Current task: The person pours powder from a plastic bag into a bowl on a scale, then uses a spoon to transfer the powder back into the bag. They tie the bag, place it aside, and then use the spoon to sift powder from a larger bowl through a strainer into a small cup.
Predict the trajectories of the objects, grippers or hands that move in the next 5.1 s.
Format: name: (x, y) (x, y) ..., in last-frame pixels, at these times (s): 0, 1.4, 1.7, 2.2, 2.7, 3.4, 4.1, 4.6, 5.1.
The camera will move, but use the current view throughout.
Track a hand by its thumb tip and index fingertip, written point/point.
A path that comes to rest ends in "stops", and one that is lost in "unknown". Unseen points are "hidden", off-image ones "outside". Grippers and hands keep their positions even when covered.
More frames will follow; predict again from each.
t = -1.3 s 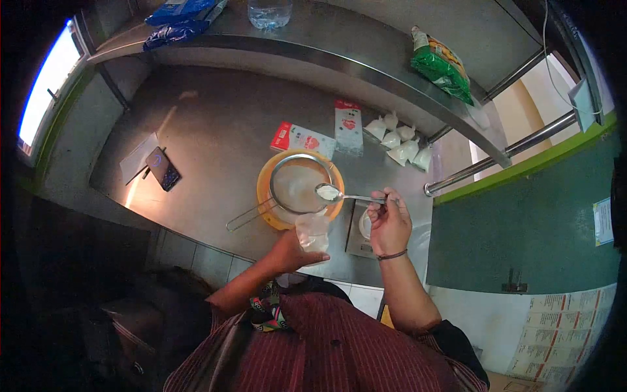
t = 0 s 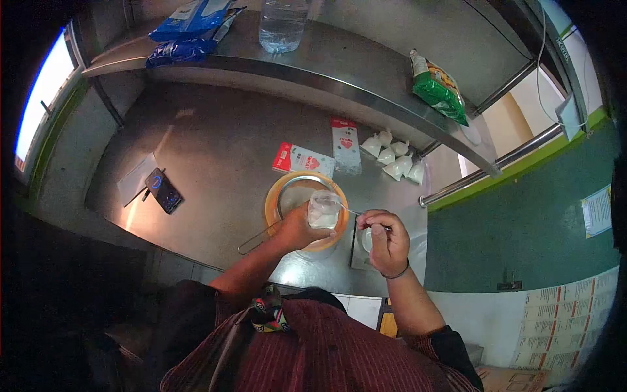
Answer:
metal spoon: (353, 212) (334, 220) (330, 210) (324, 212) (319, 220) (335, 208) (335, 204) (318, 216) (329, 210)
small clear plastic bag of white powder: (323, 212) (257, 242) (270, 254) (268, 246) (271, 246) (294, 219) (298, 241) (295, 240) (295, 236)
left hand: (331, 232)/(324, 204) (271, 264)/(266, 236) (279, 277)/(279, 247) (279, 265)/(278, 237) (280, 267)/(278, 238) (302, 239)/(300, 215) (304, 260)/(305, 235) (300, 258)/(301, 233) (301, 252)/(300, 230)
right hand: (374, 223)/(368, 218) (351, 227)/(350, 222) (347, 215)/(345, 214) (341, 219)/(340, 220) (338, 222)/(339, 222) (372, 221)/(372, 227) (349, 212)/(350, 216) (335, 222)/(339, 223) (354, 217)/(359, 223)

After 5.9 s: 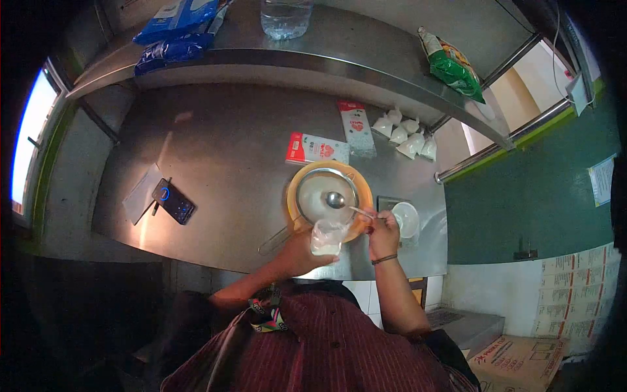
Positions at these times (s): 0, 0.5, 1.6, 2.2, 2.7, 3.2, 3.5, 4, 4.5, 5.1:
metal spoon: (355, 209) (348, 210) hidden (365, 219) stops
small clear plastic bag of white powder: (328, 238) (322, 247) (339, 213) (357, 213) (357, 199) (382, 207) (387, 208) (385, 209) (365, 214) (348, 219)
left hand: (335, 255)/(331, 230) (330, 266)/(324, 239) (345, 227)/(339, 205) (362, 222)/(350, 201) (374, 215)/(356, 200) (386, 220)/(368, 203) (391, 216)/(375, 197) (382, 184)/(373, 172) (383, 198)/(374, 185) (372, 206)/(376, 202)
right hand: (375, 211)/(376, 213) (368, 214)/(377, 208) (361, 206)/(357, 175) (363, 204)/(361, 193) (399, 173)/(390, 160) (406, 178)/(405, 158) (397, 187)/(392, 177) (393, 183)/(390, 174) (364, 186)/(360, 174) (347, 192)/(354, 180)

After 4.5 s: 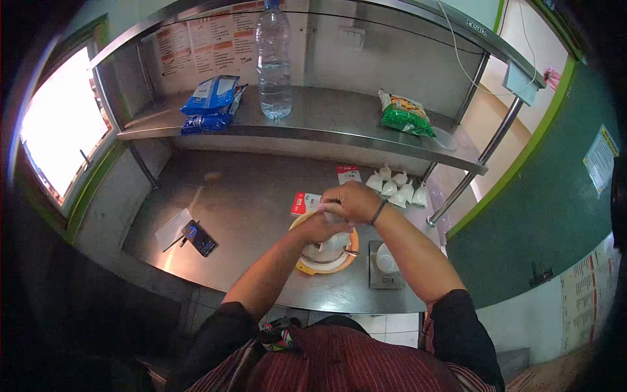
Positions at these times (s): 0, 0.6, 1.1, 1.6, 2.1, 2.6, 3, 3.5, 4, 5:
small clear plastic bag of white powder: (334, 235) (318, 236) (317, 235) (320, 213) (322, 216) (326, 227) (320, 231) (320, 229) (320, 241) (303, 255)
left hand: (351, 225)/(346, 218) (336, 227)/(340, 224) (333, 221)/(332, 229) (318, 174)/(316, 196) (318, 178)/(327, 199) (321, 192)/(337, 209) (314, 198)/(325, 216) (310, 194)/(321, 208) (331, 231)/(336, 227) (323, 235)/(321, 238)
right hand: (322, 207)/(324, 203) (312, 213)/(321, 208) (325, 195)/(326, 192) (315, 222)/(328, 209) (329, 228)/(342, 218) (329, 238)/(326, 240) (331, 241)/(339, 224) (317, 251)/(324, 246) (313, 225)/(324, 216) (322, 235)/(322, 219)

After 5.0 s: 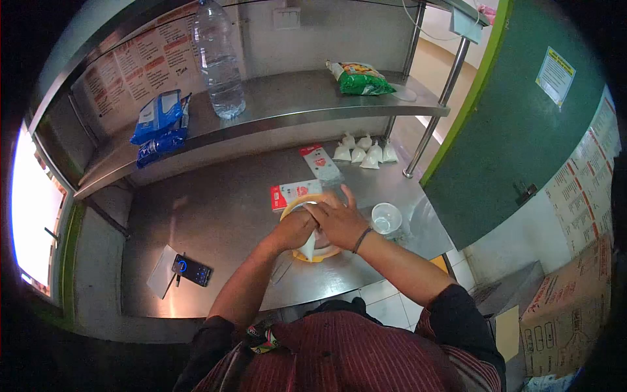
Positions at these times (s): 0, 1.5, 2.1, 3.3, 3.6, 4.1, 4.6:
small clear plastic bag of white powder: (309, 245) (302, 257) (315, 251) (355, 168) (347, 181) (356, 192) (376, 202)
left hand: (321, 218)/(318, 222) (321, 226)/(318, 230) (328, 219)/(328, 220) (345, 153)/(338, 155) (339, 167)/(334, 170) (350, 193)/(347, 193) (369, 213)/(365, 207)
right hand: (320, 218)/(315, 203) (334, 228)/(323, 214) (333, 222)/(319, 200) (333, 163)/(327, 164) (329, 179)/(323, 184) (365, 198)/(362, 192) (380, 211)/(377, 212)

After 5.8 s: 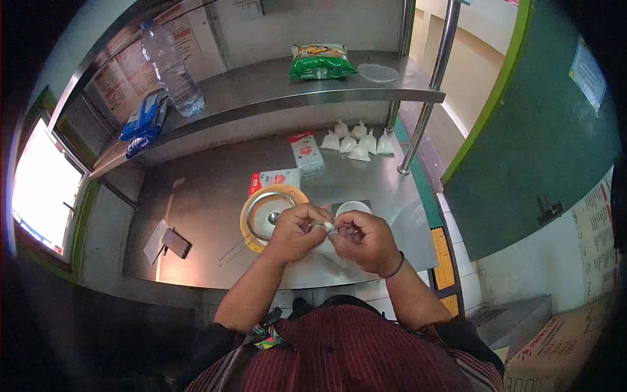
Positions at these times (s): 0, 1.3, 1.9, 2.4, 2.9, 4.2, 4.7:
small clear plastic bag of white powder: (329, 248) (324, 290) (336, 276) (340, 274) (340, 268) (344, 267) (348, 271)
left hand: (328, 228)/(327, 223) (331, 261)/(333, 255) (333, 247)/(332, 240) (338, 248)/(337, 243) (345, 245)/(337, 238) (346, 245)/(350, 245) (350, 250)/(351, 248)
right hand: (334, 236)/(337, 228) (342, 267)/(339, 257) (342, 243)/(341, 239) (346, 240)/(345, 240) (353, 225)/(345, 232) (351, 231)/(348, 248) (363, 230)/(361, 244)

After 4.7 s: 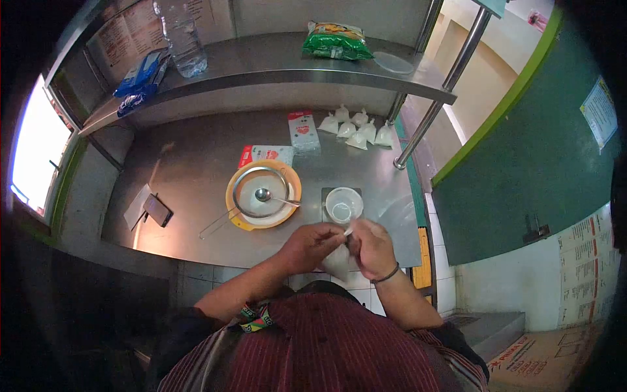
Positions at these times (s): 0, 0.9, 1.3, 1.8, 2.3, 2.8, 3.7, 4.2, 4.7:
small clear plastic bag of white powder: (338, 260) (367, 178) (337, 156) (325, 151) (332, 131) (322, 135) stops
left hand: (341, 238)/(342, 235) (287, 253)/(294, 255) (264, 288)/(264, 291) (250, 297)/(252, 299) (249, 299)/(248, 300) (252, 302)/(250, 300) (291, 207)/(290, 178) (289, 256)/(283, 257) (268, 252)/(264, 251)
right hand: (357, 219)/(353, 233) (360, 183)/(365, 167) (332, 156)/(342, 143) (324, 155)/(330, 140) (326, 134)/(338, 124) (323, 143)/(332, 129) (289, 191)/(285, 179) (369, 195)/(372, 196) (353, 206)/(355, 216)

